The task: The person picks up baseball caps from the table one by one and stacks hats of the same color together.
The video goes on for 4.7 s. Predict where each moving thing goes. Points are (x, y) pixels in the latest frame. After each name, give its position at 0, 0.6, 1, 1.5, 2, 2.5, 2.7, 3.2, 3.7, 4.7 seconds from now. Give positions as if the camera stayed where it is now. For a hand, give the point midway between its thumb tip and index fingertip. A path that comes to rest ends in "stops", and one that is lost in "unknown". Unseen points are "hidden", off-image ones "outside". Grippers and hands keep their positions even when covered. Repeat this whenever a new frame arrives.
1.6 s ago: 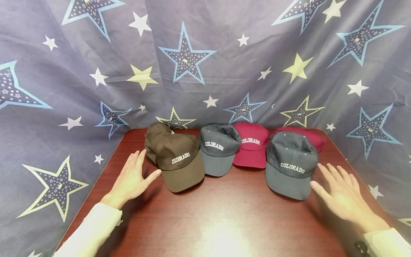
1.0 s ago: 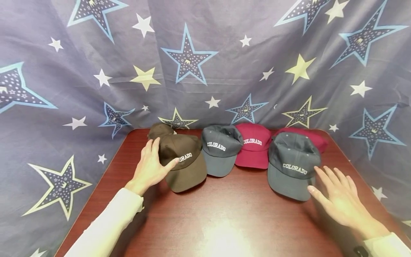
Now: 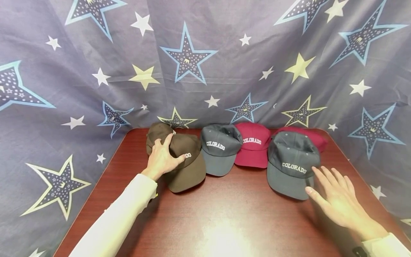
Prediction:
brown Colorado cap: (182, 161) (182, 162) (183, 164) (184, 172) (187, 187) (192, 203) (195, 208) (196, 216) (196, 212) (196, 212)
left hand: (175, 143) (173, 145) (173, 145) (176, 151) (181, 164) (188, 178) (191, 183) (191, 191) (191, 187) (181, 169)

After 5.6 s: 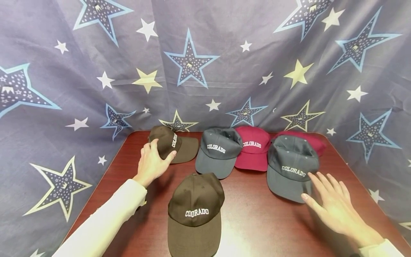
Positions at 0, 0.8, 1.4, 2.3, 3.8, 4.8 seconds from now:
brown Colorado cap: (171, 144) (173, 144) (175, 145) (176, 148) (182, 142) (195, 180)
left hand: (162, 145) (161, 138) (162, 140) (158, 138) (162, 128) (182, 156)

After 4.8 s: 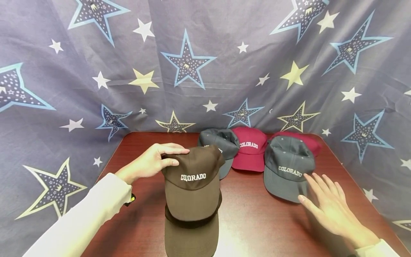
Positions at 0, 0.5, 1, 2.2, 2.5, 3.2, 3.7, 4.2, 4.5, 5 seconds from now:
brown Colorado cap: (193, 181) (193, 192) (193, 208) (193, 211) stops
left hand: (179, 157) (181, 170) (181, 185) (167, 165) (160, 165) (152, 170) stops

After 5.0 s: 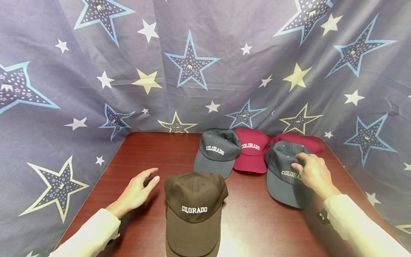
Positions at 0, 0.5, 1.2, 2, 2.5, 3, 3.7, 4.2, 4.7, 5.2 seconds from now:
gray Colorado cap: (291, 174) (293, 175) (293, 184) (278, 200) (268, 209) (260, 214) (259, 219) stops
right hand: (287, 160) (291, 159) (294, 166) (278, 182) (266, 192) (258, 198) (254, 202) (254, 202) (253, 196) (249, 180)

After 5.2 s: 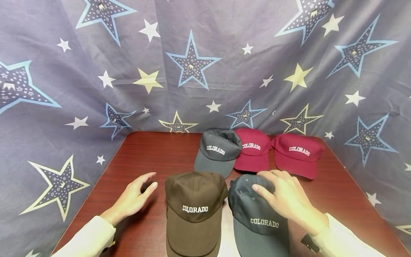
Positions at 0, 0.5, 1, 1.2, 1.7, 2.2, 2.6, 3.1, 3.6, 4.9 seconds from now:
gray Colorado cap: (218, 153) (218, 153) (218, 153) (218, 153) (218, 153) (218, 153) (217, 153) (217, 153) (215, 156) (229, 140)
right hand: (250, 179) (242, 163) (232, 153) (229, 151) (224, 143) (221, 143) (218, 142) (215, 144) (216, 151) (232, 126)

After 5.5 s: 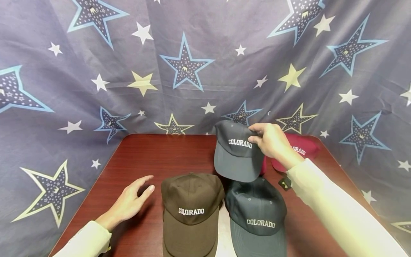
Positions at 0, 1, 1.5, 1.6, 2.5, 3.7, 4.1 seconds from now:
gray Colorado cap: (239, 150) (257, 182) (260, 196) (261, 200) (258, 212) (256, 215) (255, 215)
right hand: (242, 135) (258, 163) (262, 177) (263, 180) (260, 196) (255, 199) (254, 200)

